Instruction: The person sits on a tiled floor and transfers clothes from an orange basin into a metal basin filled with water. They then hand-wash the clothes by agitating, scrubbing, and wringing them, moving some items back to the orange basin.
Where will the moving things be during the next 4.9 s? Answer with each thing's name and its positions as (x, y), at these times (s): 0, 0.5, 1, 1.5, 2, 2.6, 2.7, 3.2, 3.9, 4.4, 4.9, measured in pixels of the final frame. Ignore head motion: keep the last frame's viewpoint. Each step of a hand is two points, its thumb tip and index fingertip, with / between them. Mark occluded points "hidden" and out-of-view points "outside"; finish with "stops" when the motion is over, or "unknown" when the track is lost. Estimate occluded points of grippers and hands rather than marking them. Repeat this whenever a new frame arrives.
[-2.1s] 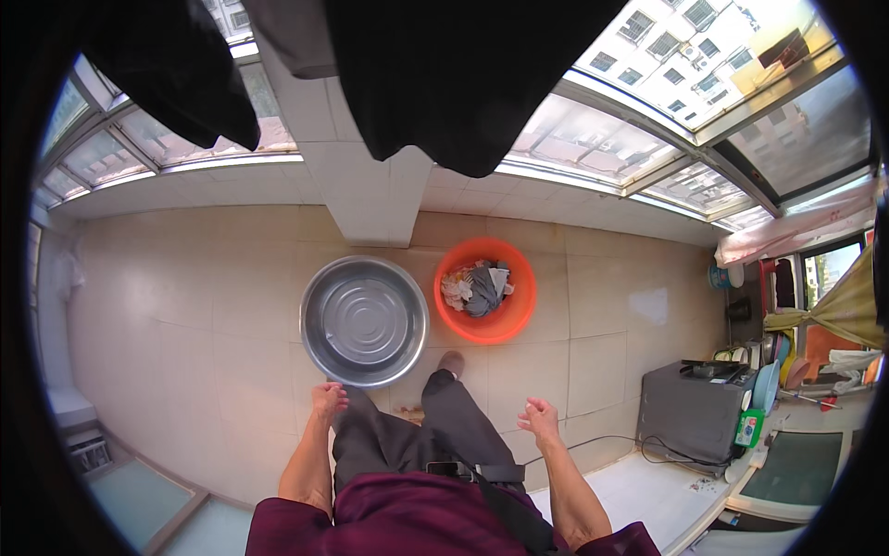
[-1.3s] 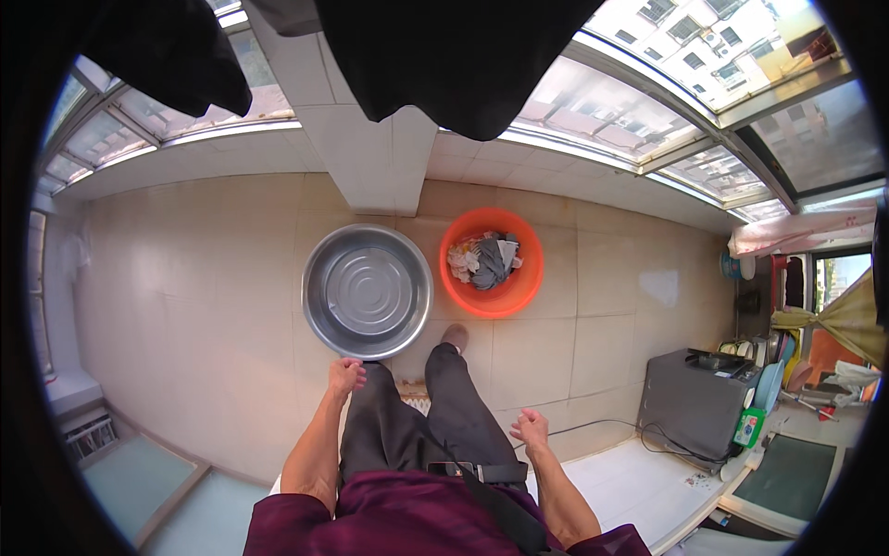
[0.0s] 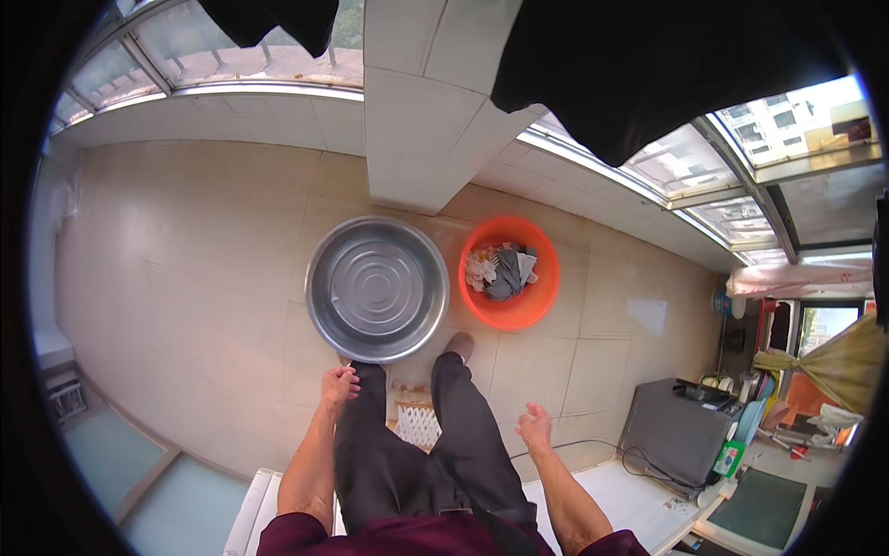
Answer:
orange plastic basin: (508, 274) (508, 274) (508, 274) (505, 276) (500, 296) stops
gray shorts with white pockets: (507, 274) (507, 274) (507, 274) (507, 274) (507, 274) (504, 297) (509, 297) (532, 300) (402, 287) (400, 296) (400, 296)
cream garment: (479, 270) (479, 270) (479, 270) (479, 270) (479, 270) (479, 270) (488, 288) (523, 281) (370, 268) (352, 281) (352, 281)
left hand: (348, 372)/(353, 370) (329, 303)/(331, 302) (306, 286)/(300, 269) (302, 284)/(294, 271) (377, 355)/(387, 335) (374, 361)/(377, 338) (378, 364)/(380, 342) (379, 371)/(378, 352) (372, 367)/(368, 348) (369, 375)/(367, 351) (371, 375)/(370, 349)
right hand: (522, 415)/(526, 404) (476, 315)/(481, 307) (462, 270)/(464, 260) (486, 315)/(490, 323) (487, 325)/(502, 305) (496, 302)/(501, 290) (504, 297)/(510, 288) (561, 291)/(571, 283) (416, 279)/(418, 268) (505, 295)/(508, 292) (496, 310)/(504, 303)

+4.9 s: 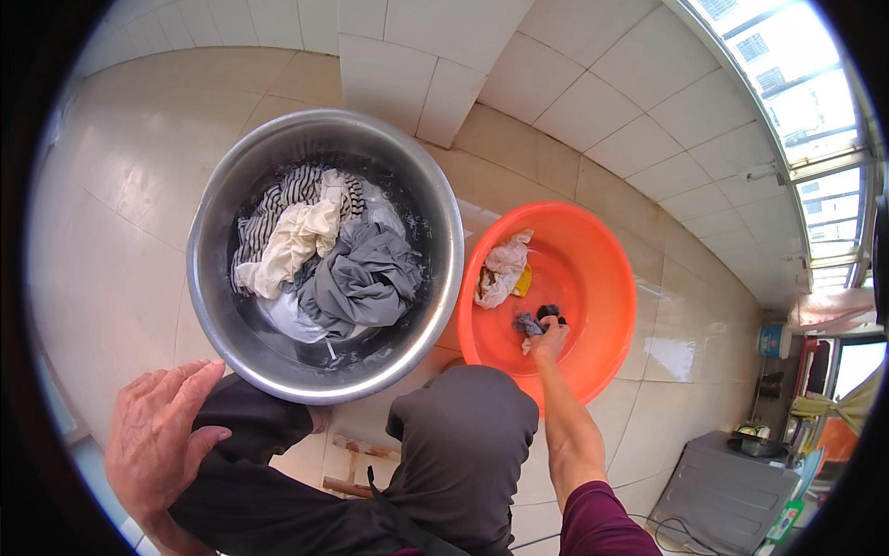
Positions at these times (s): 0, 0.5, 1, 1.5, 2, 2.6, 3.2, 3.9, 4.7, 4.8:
orange plastic basin: (547, 303) (547, 303) (547, 303) (547, 303) (557, 309) (586, 273) (596, 239) stops
white cloth with yellow patch: (504, 270) (500, 261) (523, 296) (563, 214) (313, 224) stops
dark socks: (539, 320) (529, 268) (551, 317) (610, 257) (349, 238) stops
left hand: (217, 440)/(210, 371) (219, 443)/(209, 374) (222, 436)/(209, 370) (220, 434)/(206, 375) (219, 428)/(204, 369) (231, 417)/(222, 372) (364, 394)/(348, 365) (363, 365)/(362, 361) (349, 353)/(344, 330) (337, 317)/(330, 297)
right hand: (531, 330)/(545, 320) (479, 282)/(528, 259) (525, 318)/(534, 311) (552, 252)/(573, 224) (503, 361)/(506, 341) (554, 351)/(560, 338) (528, 397)/(546, 375) (675, 433)/(694, 410) (352, 299)/(366, 256) (354, 327)/(364, 293)

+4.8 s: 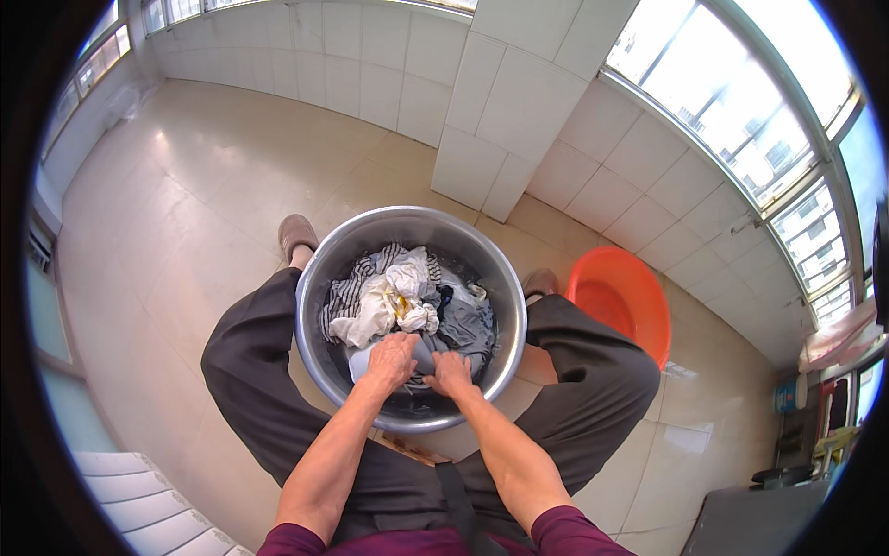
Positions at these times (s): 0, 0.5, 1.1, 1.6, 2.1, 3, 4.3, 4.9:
gray shorts with white pockets: (447, 338) (443, 349) (433, 360) (425, 354) (442, 340) (447, 360) (446, 345) (427, 348)
black-and-white striped garment: (349, 286) (349, 286) (349, 286) (349, 286) (349, 286) (349, 286) (432, 289) (403, 294)
white cloth with yellow patch: (408, 286) (408, 286) (406, 288) (409, 279) (421, 294) (361, 333) stops
left hand: (416, 365)/(412, 348) (399, 377)/(405, 367) (423, 336)/(406, 303) (416, 315)/(403, 290) (429, 307)/(413, 292) (408, 345)/(394, 317) (417, 310)/(425, 300) (395, 325)/(373, 295)
right hand: (426, 378)/(434, 352) (456, 377)/(461, 370) (424, 390)/(441, 354) (439, 367)/(446, 355) (477, 330)/(480, 319) (406, 392)/(421, 366) (485, 342)/(492, 325) (431, 365)/(447, 335)

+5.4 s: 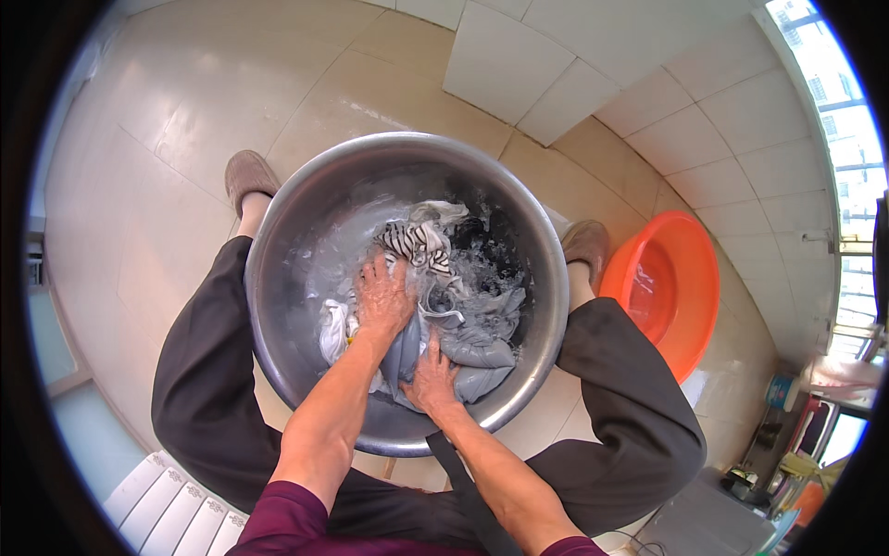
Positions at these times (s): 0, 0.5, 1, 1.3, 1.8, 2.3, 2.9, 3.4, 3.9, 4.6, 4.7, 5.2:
gray shorts with white pockets: (447, 347) (442, 346) (439, 376) (421, 378) (463, 330) (448, 329) (483, 344) (498, 378) (459, 348) (455, 315) (456, 311) (464, 324)
black-and-white striped garment: (415, 246) (428, 283) (407, 309) (394, 325) (399, 323) (394, 314) (404, 306) (381, 363) (399, 298) (406, 269) (402, 275) (401, 323)
left hand: (414, 287)/(403, 262) (414, 318)/(414, 303) (415, 366)/(389, 357) (391, 365)/(375, 348) (419, 330)/(405, 303) (407, 292)/(392, 273) (370, 320)/(368, 327) (352, 347)/(355, 348) (368, 331)/(360, 313) (384, 280)/(374, 271) (379, 279)/(371, 280) (356, 333)/(348, 350)
right hand: (403, 384)/(424, 351) (444, 345)/(447, 334) (484, 366)/(484, 364) (459, 385)/(468, 370) (419, 399)/(434, 364) (428, 364)/(444, 349) (507, 341)/(499, 342) (551, 395)/(541, 398) (493, 348)/(506, 312) (444, 367)/(441, 343) (443, 368)/(442, 343) (427, 339)/(430, 312)

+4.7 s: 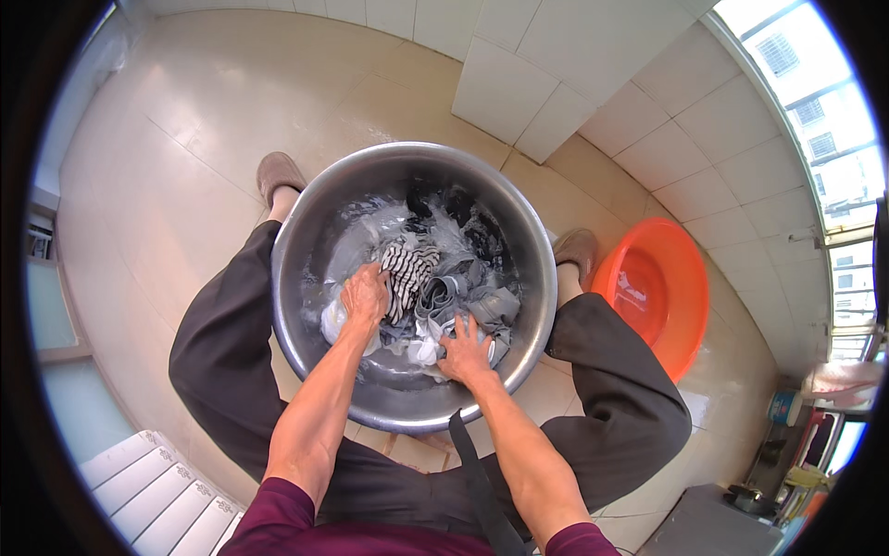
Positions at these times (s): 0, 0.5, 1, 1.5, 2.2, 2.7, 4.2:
gray shorts with white pockets: (456, 310) (461, 306) (461, 306) (461, 306) (456, 283) (457, 317) (453, 287)
black-and-white striped garment: (407, 274) (406, 298) (406, 342) (410, 372) (412, 351) (414, 368) (414, 368)
left hand: (387, 274)/(380, 275) (371, 281)/(362, 303) (347, 321)/(345, 322) (418, 338)/(400, 304) (415, 309)/(413, 301) (415, 311)/(407, 319) (429, 291)/(423, 276)
right hand: (442, 362)/(442, 340) (428, 317)/(431, 293) (439, 371)/(440, 358) (431, 359)/(458, 320) (452, 329)/(458, 316) (497, 308)/(483, 297) (428, 349)/(441, 309)

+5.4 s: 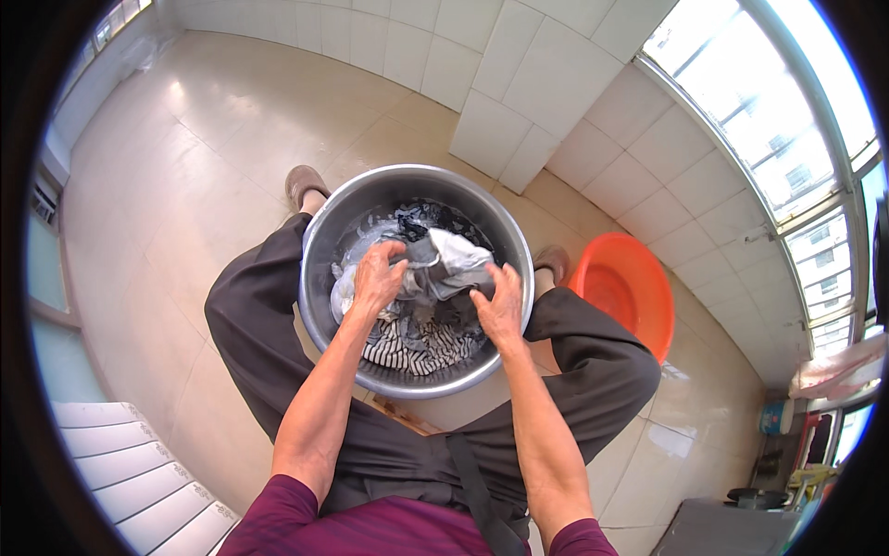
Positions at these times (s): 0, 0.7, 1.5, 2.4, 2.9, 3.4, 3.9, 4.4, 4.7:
black-and-white striped garment: (421, 346) (421, 351) (464, 291) (421, 341) (424, 328) (441, 333) (435, 343) (430, 353) (450, 358)
white cloth with yellow patch: (344, 292) (344, 292) (344, 292) (344, 292) (352, 291) (394, 306) (377, 301) (374, 319) (374, 319)
left hand: (407, 266)/(402, 248) (401, 356)/(396, 355) (407, 282)/(403, 288) (418, 335)/(402, 319) (363, 313)/(362, 312) (391, 288)/(383, 307) (418, 327)/(402, 300) (430, 338)/(423, 315) (429, 340)/(420, 332)
right hand: (477, 293)/(494, 268) (442, 332)/(444, 339) (531, 249)/(527, 270) (427, 367)/(434, 345) (455, 298)/(447, 319) (471, 291)/(459, 321) (446, 339)/(460, 315) (427, 366)/(440, 328) (441, 299)/(458, 282)

